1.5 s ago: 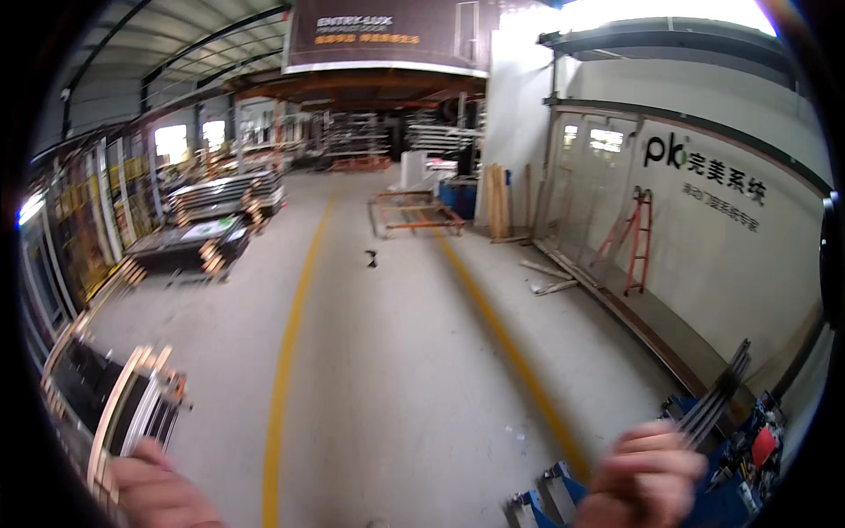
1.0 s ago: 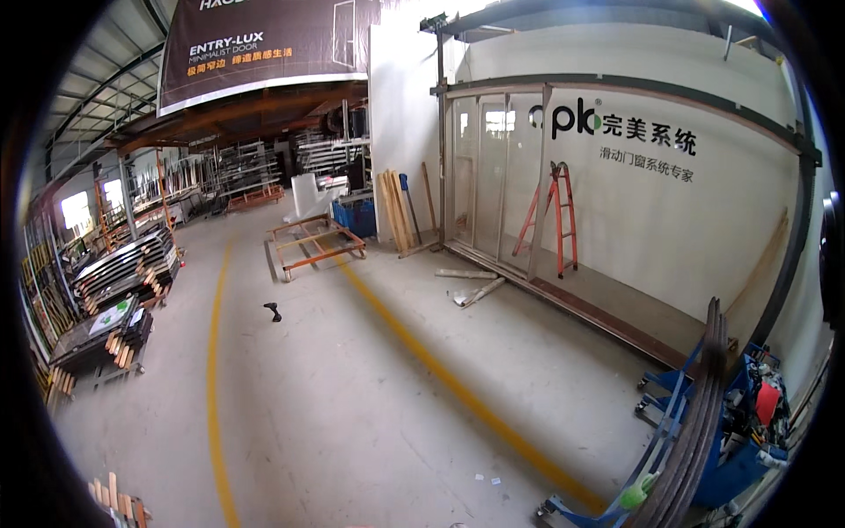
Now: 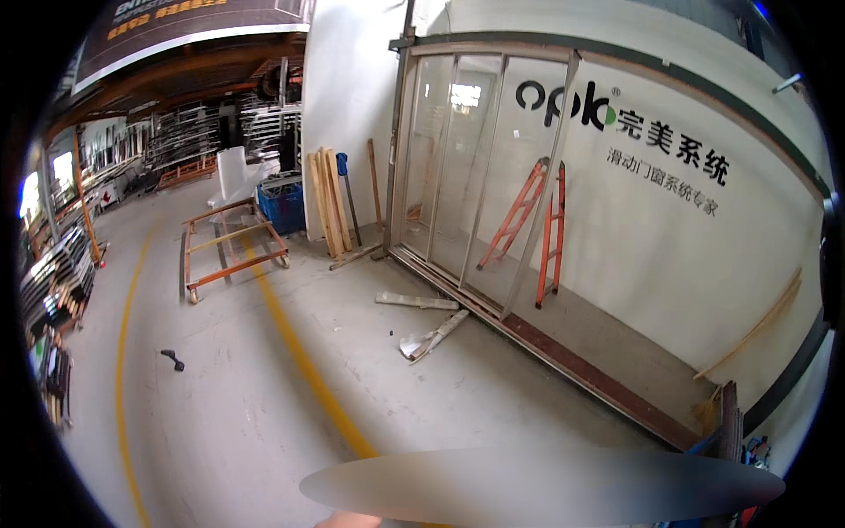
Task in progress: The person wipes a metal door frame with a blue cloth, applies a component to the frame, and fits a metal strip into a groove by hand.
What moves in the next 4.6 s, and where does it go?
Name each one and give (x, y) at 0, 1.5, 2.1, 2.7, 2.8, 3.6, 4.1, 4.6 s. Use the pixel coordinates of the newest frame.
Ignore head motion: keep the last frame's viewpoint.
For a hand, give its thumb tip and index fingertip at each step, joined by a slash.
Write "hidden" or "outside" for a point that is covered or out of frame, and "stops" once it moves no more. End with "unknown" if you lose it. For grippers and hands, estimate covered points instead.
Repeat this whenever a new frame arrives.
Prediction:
blue cloth: (342, 164) (342, 164) (342, 164) (345, 159) (343, 161) (355, 144) (388, 138) (419, 121)
long dark metal bar with white crosspiece: (351, 209) (351, 209) (351, 209) (356, 215) (354, 218) (368, 225) (378, 230) (346, 223)
left hand: outside (325, 249)/(324, 255) (331, 230)/(330, 235) (324, 210)/(327, 213) (330, 208)/(332, 213) (353, 173)/(357, 174) (369, 188)/(370, 190) (366, 187)/(368, 187)
right hand: outside (410, 293)/(409, 297) (376, 203)/(377, 207) (343, 167)/(348, 167) (341, 167)/(347, 166) (353, 152)/(358, 148) (396, 145)/(397, 145) (420, 134)/(420, 130)

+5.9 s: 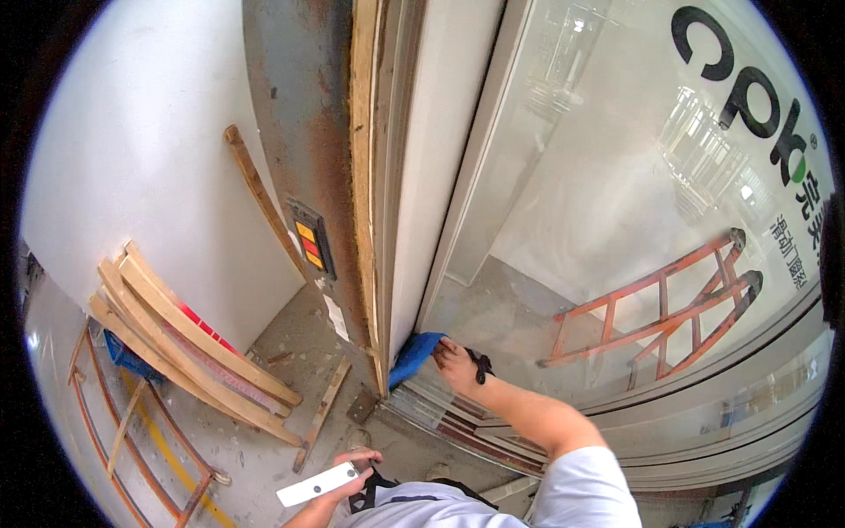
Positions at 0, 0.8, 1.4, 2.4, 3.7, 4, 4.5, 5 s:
blue cloth: (413, 356) (423, 354) (420, 347) (430, 434) (373, 460) (408, 478) (369, 463) (350, 459)
long dark metal bar with white crosspiece: (337, 480) (309, 478) (298, 474) (298, 443) (506, 352) (542, 305) (447, 350) (431, 366)
left hand: (371, 471)/(380, 460) (357, 472)/(361, 464) (349, 472)/(353, 465) (344, 451)/(349, 443) (476, 404)/(471, 405) (483, 393)/(475, 368) (444, 381)/(440, 365) (428, 386)/(425, 371)
right hand: (441, 362)/(429, 351) (432, 355)/(425, 341) (439, 371)/(428, 358) (435, 419)/(432, 410) (465, 475)/(491, 436) (515, 353)/(543, 322) (452, 371)/(455, 355) (439, 385)/(441, 373)

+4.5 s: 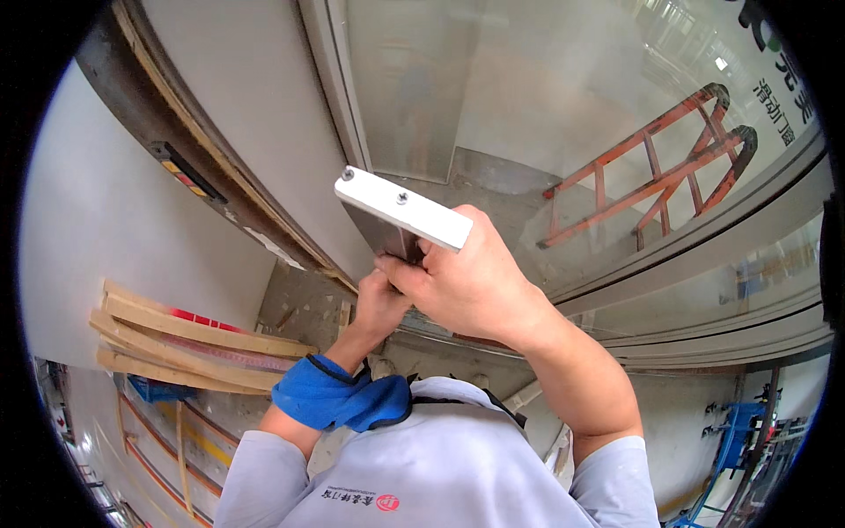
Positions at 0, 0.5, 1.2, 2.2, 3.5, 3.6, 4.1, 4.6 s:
blue cloth: (338, 396) (342, 392) (366, 362) (379, 342) (311, 420) (311, 430) (311, 437) (316, 442)
long dark metal bar with white crosspiece: (393, 238) (392, 264) (405, 205) (392, 190) (379, 197) stops
short metal strip with red tape backing: hidden hidden hidden hidden (467, 343) (472, 340) (447, 363) (443, 365)
left hand: (423, 279)/(414, 262) (415, 290)/(407, 275) (413, 256)/(396, 258) (412, 235)/(410, 247) (433, 324)/(449, 328) (441, 350)/(458, 357) (449, 358)/(466, 363) (449, 363)/(465, 343)
right hand: (395, 258)/(396, 238) (398, 283)/(398, 268) (445, 286)/(456, 275) (513, 431)/(515, 434) (510, 307)/(499, 290) (511, 300)/(500, 276) (476, 347)/(467, 318) (484, 343)/(482, 338)

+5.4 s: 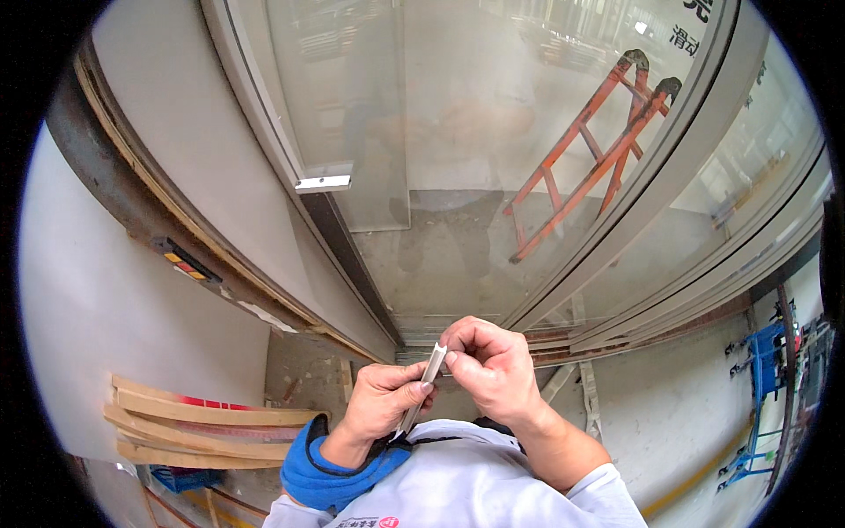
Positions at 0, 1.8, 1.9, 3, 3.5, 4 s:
blue cloth: (333, 475) (318, 456) (317, 456) (312, 464) (310, 464) (313, 471)
short metal strip with red tape backing: (421, 385) (415, 363) (416, 365) (418, 384) stops
left hand: (428, 385)/(436, 370) (396, 356)/(401, 333) (396, 353)/(404, 332) (415, 372)/(417, 354) (416, 376)/(416, 357) (420, 385)/(419, 365)
right hand: (451, 356)/(449, 356) (460, 352)/(454, 351) (459, 353)/(455, 349) (428, 361)/(430, 362) (426, 368)/(429, 366) (429, 378)/(432, 377)

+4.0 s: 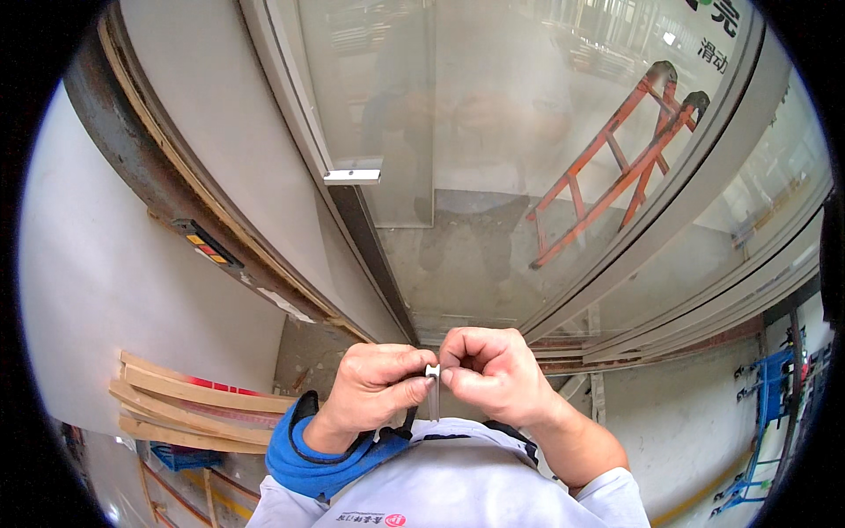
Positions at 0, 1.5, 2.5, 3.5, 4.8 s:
blue cloth: (319, 462) (330, 478) (330, 489) (330, 474) (324, 468)
short metal strip with red tape backing: (433, 388) (438, 402) (441, 414) (437, 386) (440, 376)
left hand: (436, 384)/(437, 364) (441, 399)/(439, 380) (442, 405)/(443, 384) (448, 394)/(439, 379) (441, 393)/(439, 370)
right hand: (446, 377)/(449, 377) (449, 384)/(446, 389) (453, 395)/(454, 398) (452, 374)/(451, 379) (453, 380)/(450, 384)

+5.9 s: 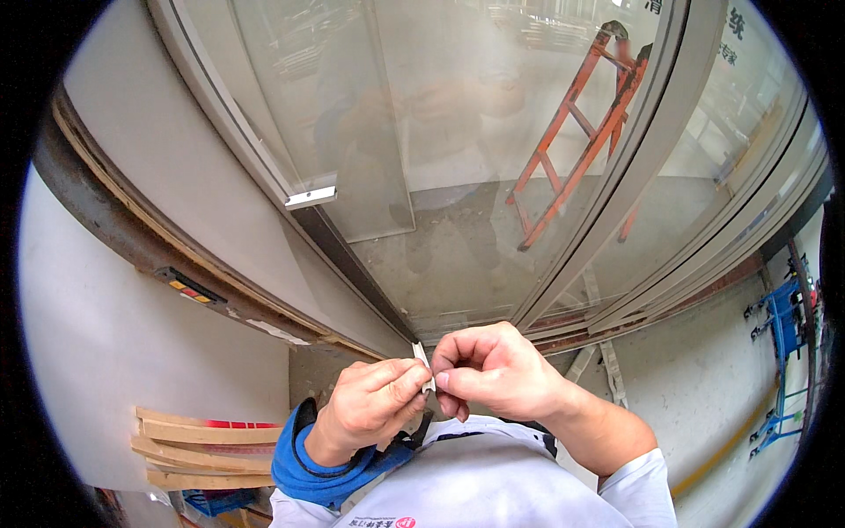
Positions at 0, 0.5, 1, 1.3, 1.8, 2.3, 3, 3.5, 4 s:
right hand: (438, 377)/(436, 384) (443, 381)/(443, 384) (451, 384)/(449, 385) (452, 390)/(452, 386) (450, 389)/(450, 395) (442, 383)/(443, 385) (438, 373)/(439, 373) (439, 365)/(438, 374) (448, 377)/(445, 381)

